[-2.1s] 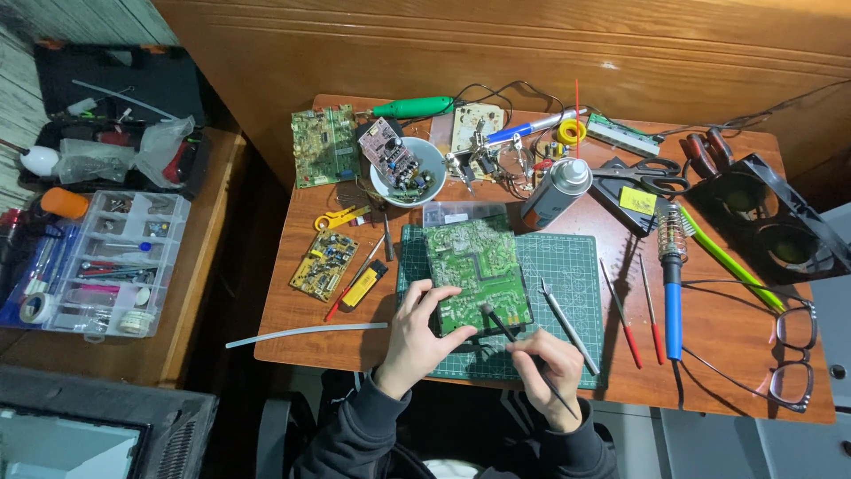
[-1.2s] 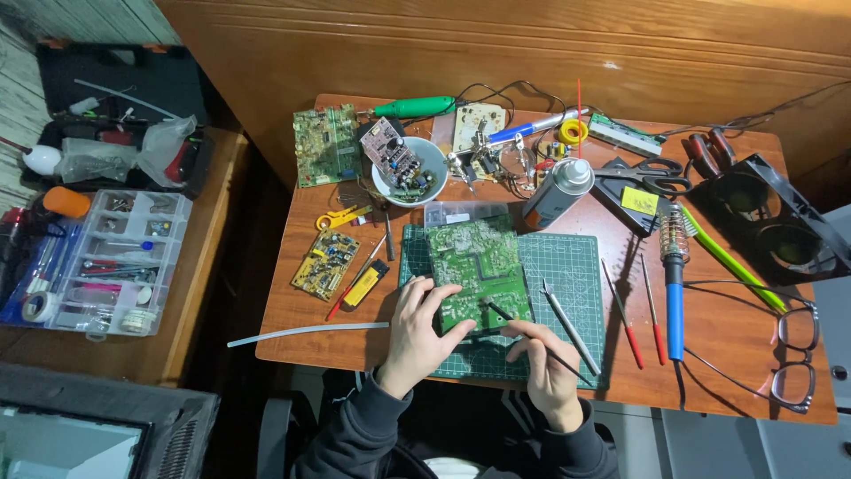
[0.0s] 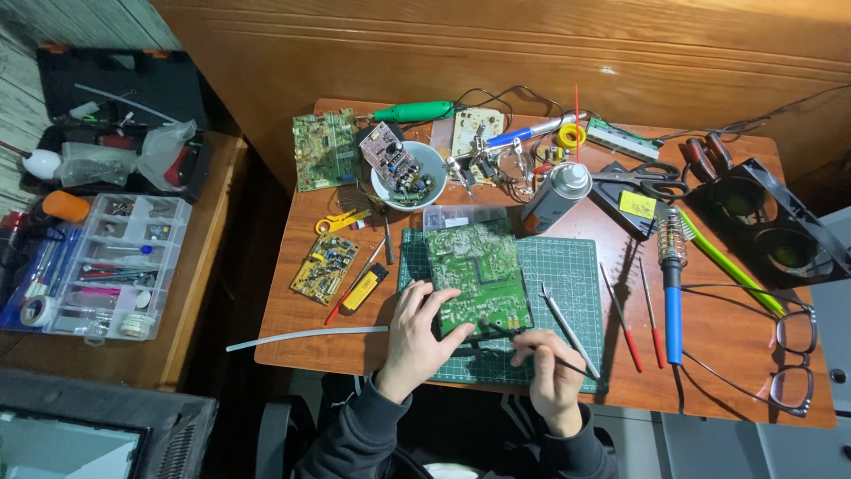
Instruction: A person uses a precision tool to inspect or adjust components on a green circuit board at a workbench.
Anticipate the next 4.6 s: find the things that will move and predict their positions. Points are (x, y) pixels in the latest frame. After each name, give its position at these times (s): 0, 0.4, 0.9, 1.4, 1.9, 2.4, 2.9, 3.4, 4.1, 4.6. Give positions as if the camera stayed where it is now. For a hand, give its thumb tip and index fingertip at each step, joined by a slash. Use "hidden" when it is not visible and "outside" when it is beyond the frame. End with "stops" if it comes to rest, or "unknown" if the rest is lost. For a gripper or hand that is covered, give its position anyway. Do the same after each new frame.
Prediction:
thin black brush: (537, 351) (550, 358) (543, 352) (548, 358) (542, 357) (551, 362) stops
right hand: (542, 345)/(515, 340) (554, 351)/(520, 351) (543, 348)/(514, 340) (547, 349)/(518, 357) (540, 350)/(513, 351) (549, 350)/(519, 362) (549, 347)/(519, 361) stops

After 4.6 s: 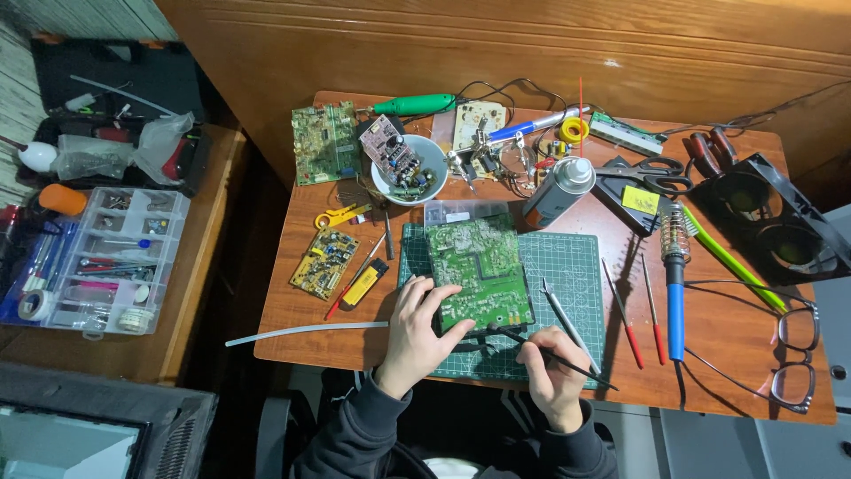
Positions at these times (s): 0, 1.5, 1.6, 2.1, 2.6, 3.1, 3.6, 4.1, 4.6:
right hand: (528, 340)/(524, 352) (555, 347)/(525, 360) (558, 350)/(523, 357) (550, 349)/(519, 346) (565, 353)/(529, 359) (546, 344)/(515, 352) (556, 348)/(522, 359) (544, 337)/(519, 354) (546, 343)/(530, 367)

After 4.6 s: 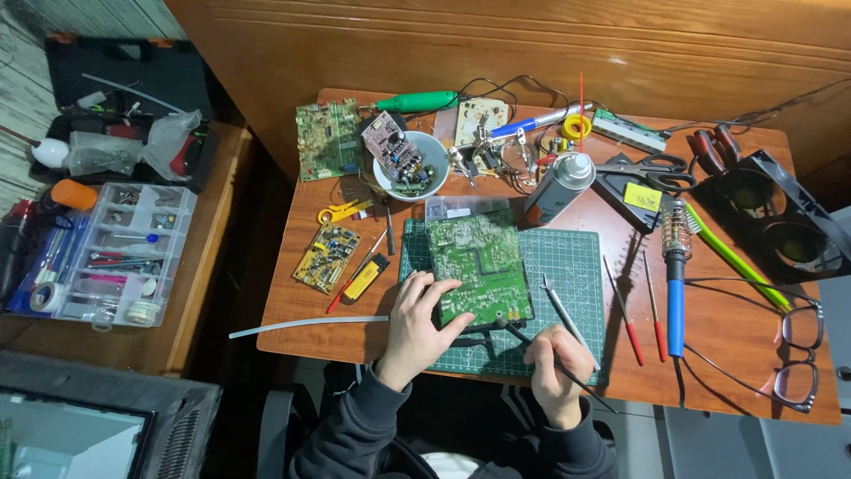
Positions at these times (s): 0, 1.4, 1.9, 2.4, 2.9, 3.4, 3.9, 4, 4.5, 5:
right hand: (543, 337)/(528, 362) (537, 335)/(529, 360) stops

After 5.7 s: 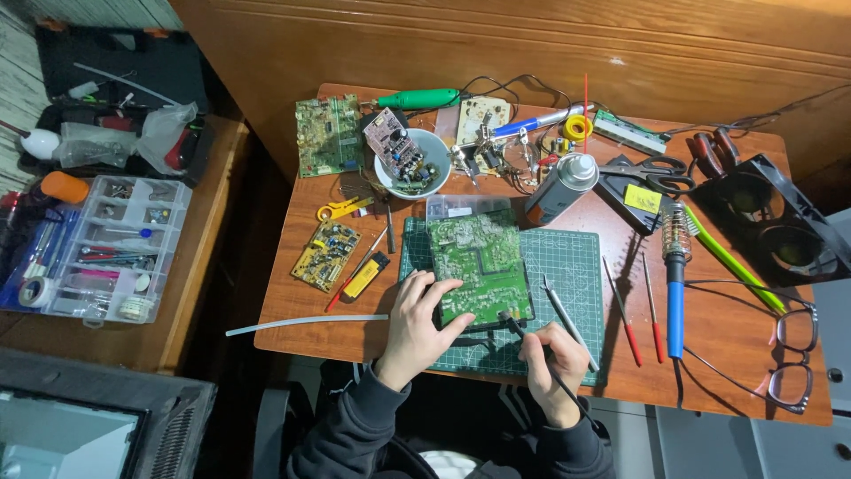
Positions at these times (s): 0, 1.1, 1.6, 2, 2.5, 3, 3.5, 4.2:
right hand: (530, 331)/(525, 357) (529, 330)/(525, 357) (524, 331)/(524, 356) (525, 330)/(524, 355) (535, 332)/(524, 354) (536, 331)/(526, 356) (536, 331)/(527, 356) (553, 341)/(528, 355)

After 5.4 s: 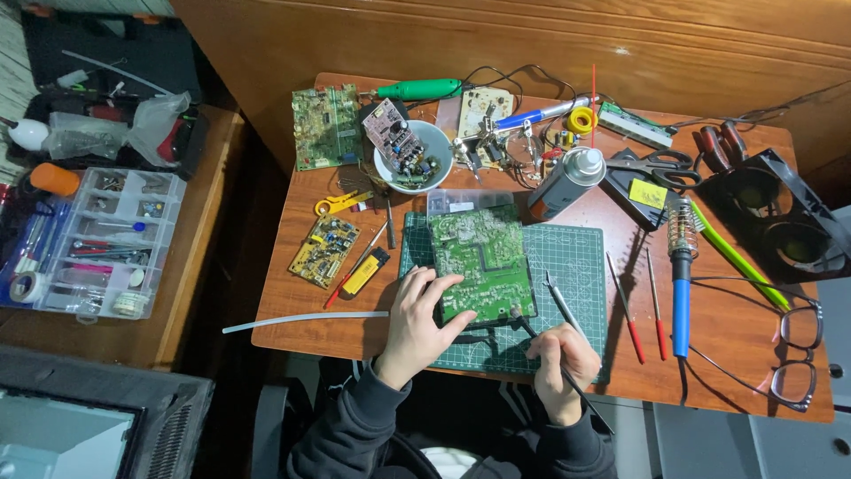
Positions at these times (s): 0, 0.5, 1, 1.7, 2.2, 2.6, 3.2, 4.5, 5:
large green circuit board: (481, 263) (482, 264) (482, 264) (482, 264) (482, 264) (481, 264) (485, 264) (493, 273) (495, 274)
thin black brush: (564, 373) (562, 373) (562, 373) (559, 356) (558, 349) (557, 352) (554, 361) (546, 358) (516, 378)
right hand: (551, 332)/(532, 352) (545, 330)/(530, 355) (544, 331)/(530, 354) (559, 344)/(540, 330) (561, 343)/(543, 316) (560, 343)/(535, 323) (548, 326)/(527, 331) (543, 332)/(517, 332) (516, 350)/(496, 370)

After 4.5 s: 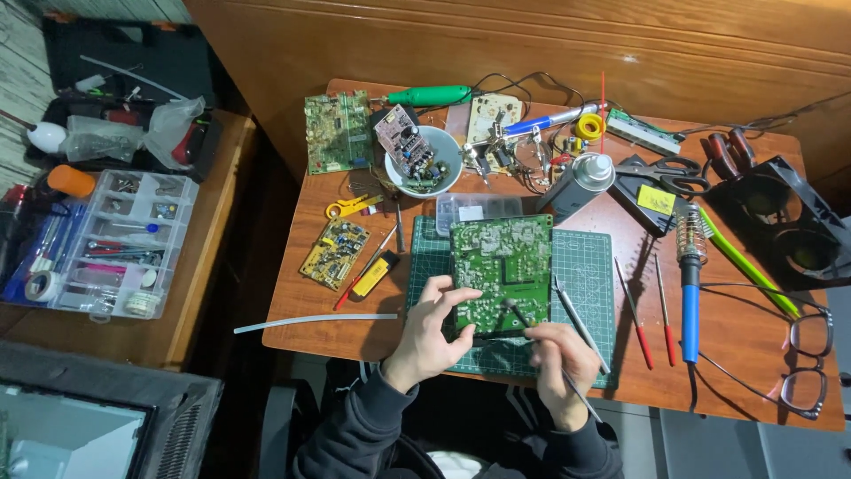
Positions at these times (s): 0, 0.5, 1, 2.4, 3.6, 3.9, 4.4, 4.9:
large green circuit board: (501, 277) (504, 279) (494, 272) (489, 260) (488, 261) (481, 262) stops
thin black brush: (555, 362) (525, 381) (560, 364) (551, 326) (564, 331) (559, 324) (569, 327) (579, 336)
left hand: (471, 326)/(476, 294) (469, 324)/(477, 293) (468, 318)/(470, 292) (500, 325)/(495, 303) (466, 298)/(457, 258) (471, 303)/(458, 263) stops
right hand: (551, 336)/(526, 336) (524, 354)/(505, 374) (551, 334)/(542, 330) (527, 307)/(535, 294) (563, 313)/(554, 288) (546, 305)/(549, 301) (568, 314)/(541, 307) (577, 324)/(545, 323)

